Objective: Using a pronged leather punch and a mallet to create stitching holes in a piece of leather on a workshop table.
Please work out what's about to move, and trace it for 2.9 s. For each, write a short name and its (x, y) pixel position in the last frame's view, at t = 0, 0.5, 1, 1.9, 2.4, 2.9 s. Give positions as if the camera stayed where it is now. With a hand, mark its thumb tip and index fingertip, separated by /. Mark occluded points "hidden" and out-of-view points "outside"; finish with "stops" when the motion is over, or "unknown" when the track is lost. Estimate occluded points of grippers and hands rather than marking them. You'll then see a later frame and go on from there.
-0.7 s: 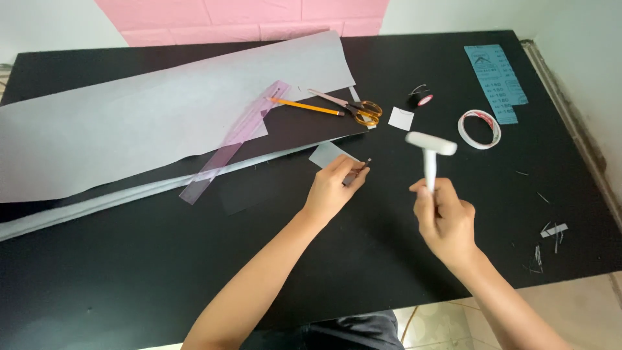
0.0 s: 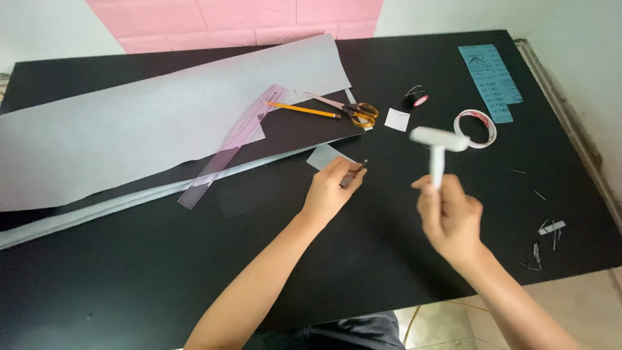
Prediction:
white mallet: (437, 159) (383, 175) (406, 170) (402, 169) (407, 161) (420, 137)
right hand: (428, 187)/(416, 188) (397, 200)/(401, 210) (414, 197)/(405, 200) (405, 196)/(413, 203) (411, 188)/(415, 199) (418, 162)/(423, 179)

